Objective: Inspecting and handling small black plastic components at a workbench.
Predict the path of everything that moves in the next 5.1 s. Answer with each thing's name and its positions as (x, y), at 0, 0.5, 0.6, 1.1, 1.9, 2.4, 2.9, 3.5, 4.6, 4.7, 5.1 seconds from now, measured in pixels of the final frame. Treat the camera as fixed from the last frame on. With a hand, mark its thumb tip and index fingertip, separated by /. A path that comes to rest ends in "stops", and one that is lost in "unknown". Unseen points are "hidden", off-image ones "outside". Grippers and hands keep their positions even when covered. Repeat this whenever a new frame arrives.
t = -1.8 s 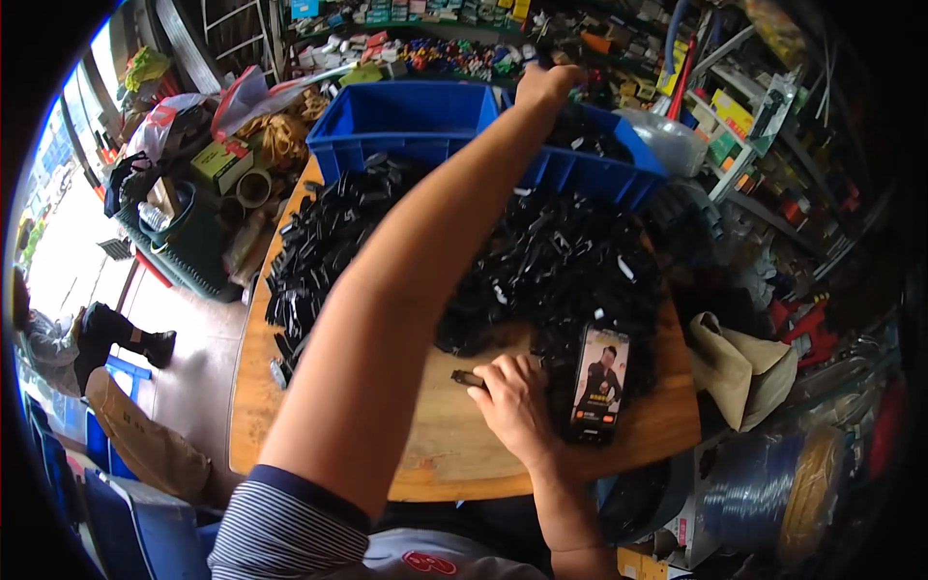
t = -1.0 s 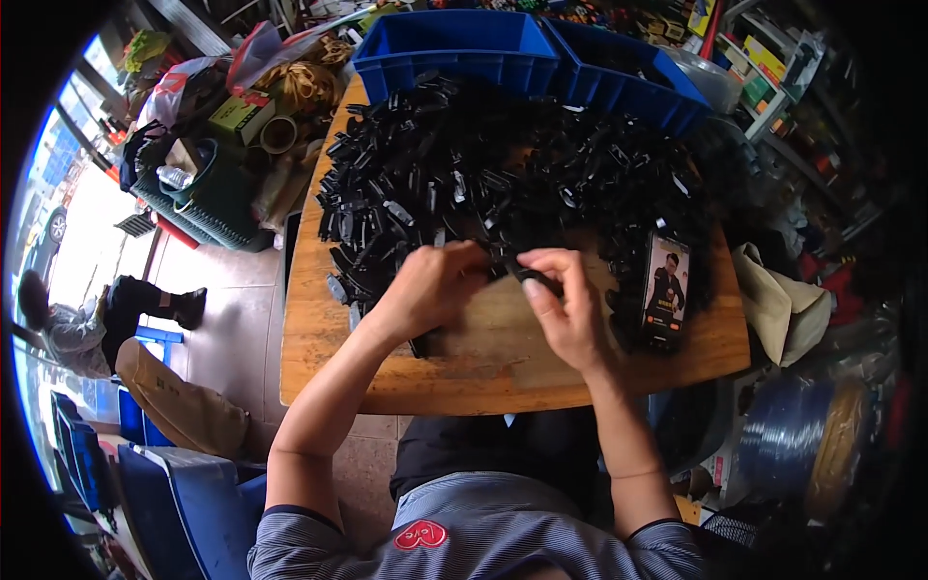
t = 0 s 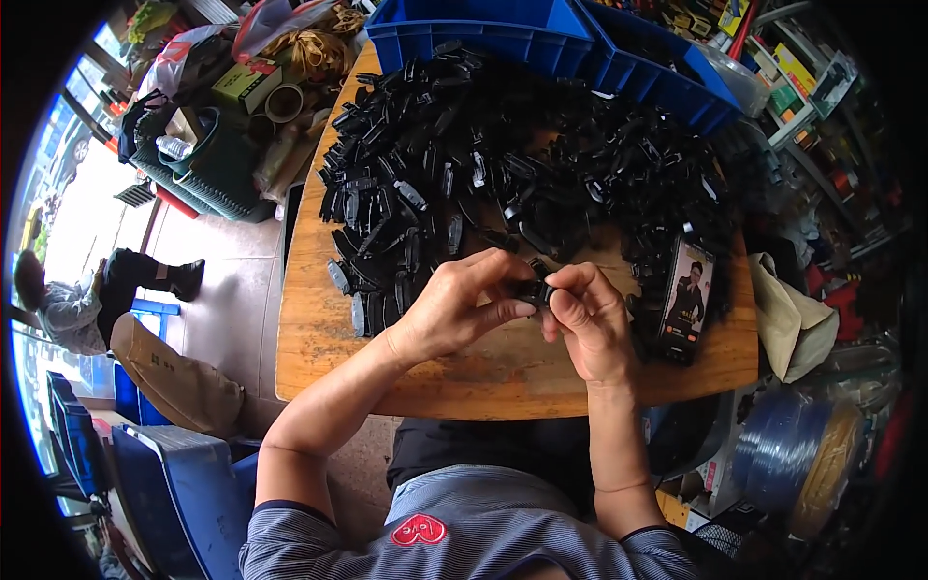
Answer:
black plastic clip: (532, 293) (537, 304) (546, 294) (521, 286) (484, 275) (485, 274) (483, 281) (469, 216) (491, 283) (487, 288) (488, 304)
black plastic clip: hidden hidden hidden hidden (524, 274) (529, 272) (526, 276) (486, 215) (510, 276) (506, 279) (507, 297)
black plastic clip lever: hidden hidden hidden hidden (570, 265) (548, 267) hidden hidden hidden hidden hidden
black plastic clip lever: hidden hidden hidden hidden hidden hidden hidden hidden (583, 256) (555, 264) (539, 290)
left hand: (529, 314)/(523, 281) (544, 326)/(541, 298) (550, 325)/(549, 300) (460, 247)/(455, 226) (512, 293)/(520, 258) (521, 289)/(524, 254) (524, 292)/(525, 267) (482, 228)/(492, 198) (518, 293)/(512, 265) (521, 301)/(513, 270) (520, 307)/(519, 284)
right hand: (563, 295)/(552, 284) (553, 304)/(542, 277) (551, 305)/(549, 279) (549, 287)/(550, 274) (564, 273)/(569, 244) (562, 268)/(561, 265) (548, 278)/(532, 255) (614, 247)/(620, 242) (581, 260)/(583, 242) (572, 265)/(573, 256) (557, 283)/(548, 283)

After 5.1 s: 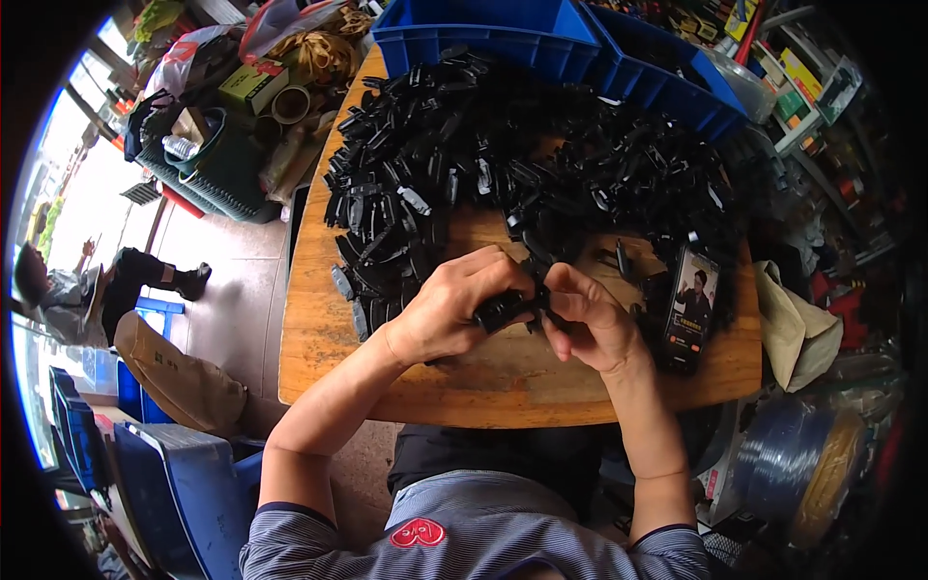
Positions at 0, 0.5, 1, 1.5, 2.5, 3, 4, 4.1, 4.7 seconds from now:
smartphone: (692, 307) (692, 307) (692, 307) (692, 307) (687, 307) (674, 285) (675, 295) stops
black plastic clip: (492, 313) (488, 265) (633, 62) hidden hidden hidden hidden hidden hidden
black plastic clip: (510, 306) (510, 262) hidden hidden hidden hidden hidden hidden hidden
black plastic clip: hidden hidden hidden (547, 292) (535, 320) (524, 304) (658, 258) (657, 259) (650, 267)
left hand: (523, 316)/(523, 294) (534, 286)/(529, 263) (656, 49)/(651, 47) (544, 293)/(540, 282) (515, 345)/(535, 312) (507, 331)/(522, 299) (661, 274)/(655, 268) (661, 275)/(654, 269) (654, 283)/(655, 272)
right hand: (560, 293)/(552, 292) (590, 245)/(604, 230) (585, 266)/(597, 267) (615, 231)/(623, 232) (657, 359)/(708, 323) (677, 330)/(705, 308) (706, 287)/(707, 280) stops

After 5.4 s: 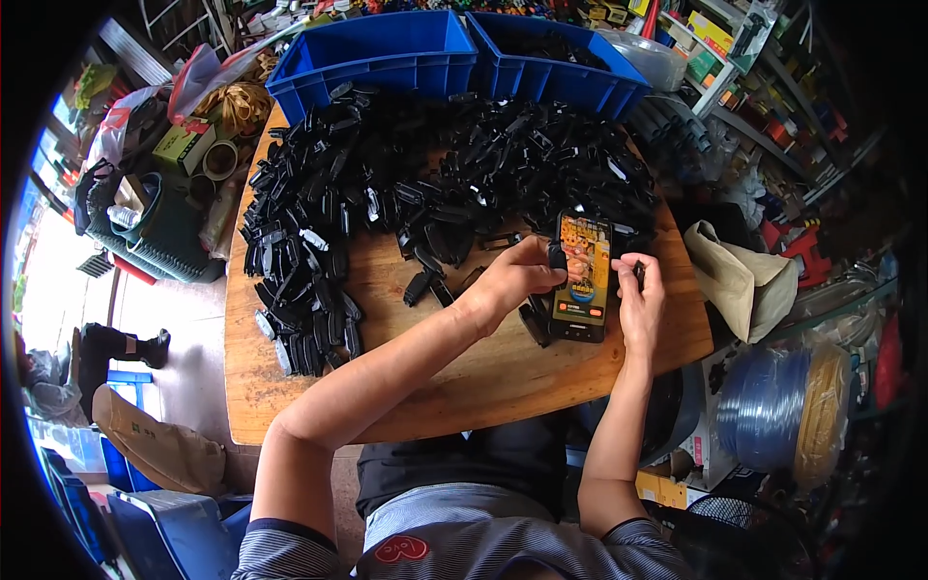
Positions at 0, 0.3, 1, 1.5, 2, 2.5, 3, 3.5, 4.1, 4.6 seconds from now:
black plastic clip: (557, 257) (555, 258) (555, 260) (555, 259) (556, 254) (558, 254) (486, 243) (407, 282) (394, 303) (379, 262)
left hand: (560, 271)/(564, 258) (561, 271)/(559, 267) (561, 273)/(557, 267) (560, 272)/(558, 266) (561, 268)/(561, 260) (564, 269)/(561, 262) (493, 257)/(499, 239) (404, 297)/(408, 268) (398, 324)/(398, 291) (393, 274)/(399, 258)
right hand: (625, 262)/(625, 259) (621, 264)/(621, 257) (625, 264)/(623, 259) (627, 265)/(625, 261) (628, 264)/(626, 260) (626, 262)/(624, 258) (634, 259)/(636, 249) (432, 262)/(426, 257) (412, 293)/(405, 279) (468, 272)/(462, 253)

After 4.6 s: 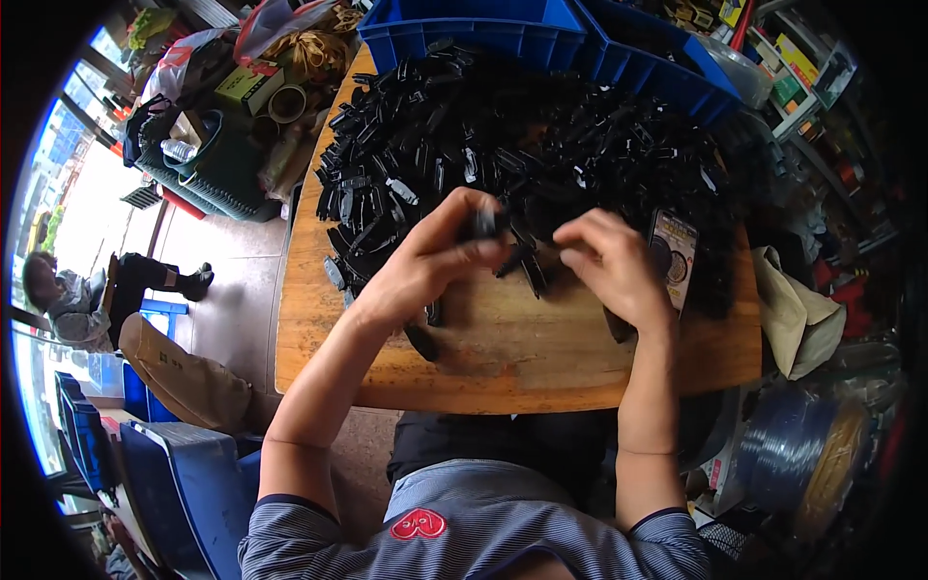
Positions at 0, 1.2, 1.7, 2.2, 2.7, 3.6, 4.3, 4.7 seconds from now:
black plastic clip: (484, 225) (462, 282) (478, 260) (471, 256) (465, 252) (463, 260) (469, 242) (562, 102)
black plastic clip: hidden (506, 274) (510, 256) (498, 252) (486, 249) (489, 252) (488, 238) hidden
black plastic clip: hidden hidden hidden (518, 276) (518, 253) (520, 253) (506, 234) hidden
black plastic clip lever: hidden hidden hidden (572, 221) (555, 231) hidden hidden hidden
left hand: (500, 241)/(505, 225) (504, 300)/(512, 257) (518, 271)/(526, 244) (529, 290)/(519, 266) (507, 276)/(497, 255) (514, 274)/(512, 239) (512, 256)/(512, 236) (577, 70)/(578, 77)
right hand: (565, 253)/(562, 232) (532, 265)/(534, 266) (531, 242)/(536, 225) (576, 230)/(576, 228) (537, 234)/(533, 231) (550, 241)/(541, 238) (535, 216)/(545, 192) (526, 268)/(527, 247)

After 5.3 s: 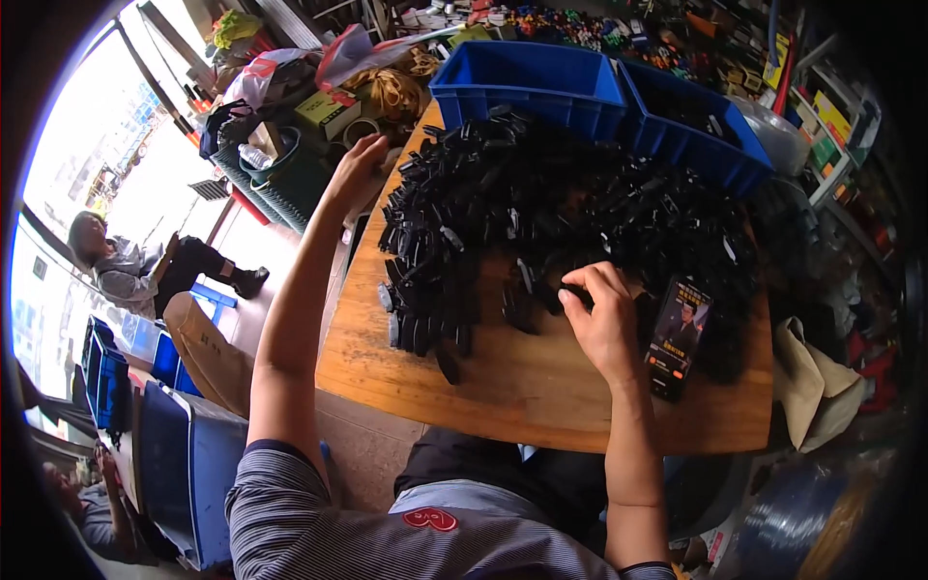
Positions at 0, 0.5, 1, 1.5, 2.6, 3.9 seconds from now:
black plastic clip: hidden hidden hidden hidden (545, 301) (529, 289)
left hand: (398, 149)/(395, 131) (465, 137)/(456, 127) (532, 165)/(522, 134) (445, 344)/(436, 264) (530, 306)/(542, 287) (524, 303)/(530, 278)
right hand: (571, 293)/(576, 283) (570, 309)/(574, 297) (591, 282)/(598, 273) (615, 277)/(622, 267) (535, 306)/(546, 286) (569, 292)/(555, 282)

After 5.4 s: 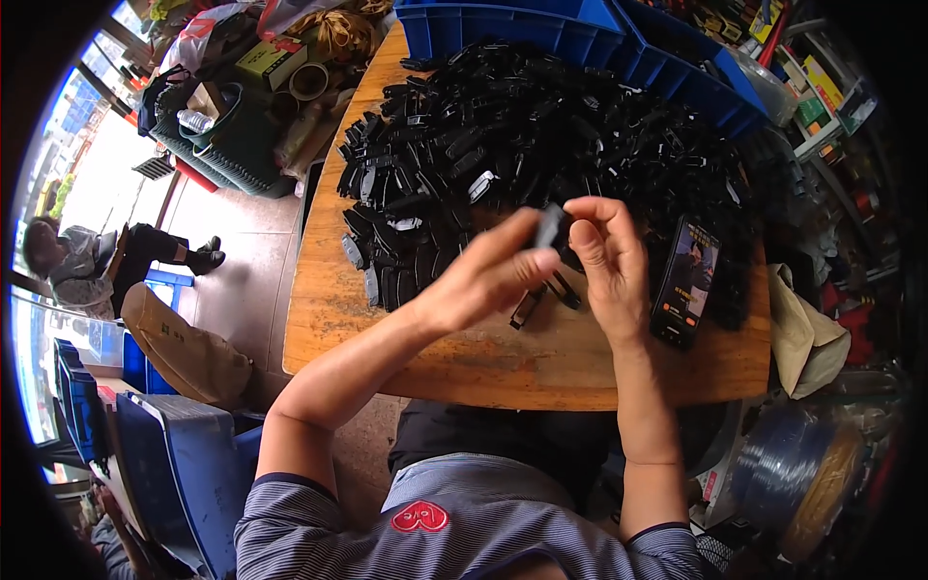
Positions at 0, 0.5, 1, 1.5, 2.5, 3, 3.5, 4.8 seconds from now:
black plastic clip: (551, 228) (460, 227) (469, 237) (479, 249) (424, 199) (460, 231) (489, 259) (483, 257)
black plastic clip: hidden hidden hidden (541, 245) (472, 189) (493, 223) (510, 252) (511, 252)
black plastic clip lever: hidden hidden hidden hidden hidden (550, 262) (604, 227) (561, 284)
left hand: (545, 239)/(551, 229) (479, 241)/(485, 221) (476, 268)/(496, 255) (521, 257)/(523, 235) (488, 220)/(495, 186) (459, 283)/(475, 270) (514, 279)/(516, 249) (526, 273)/(541, 237)
right hand: (568, 228)/(563, 214) (553, 272)/(546, 255) (573, 233)/(558, 226) (571, 237)/(553, 228) (615, 208)/(608, 201) (537, 261)/(547, 251) (611, 223)/(604, 180) (568, 259)/(560, 241)

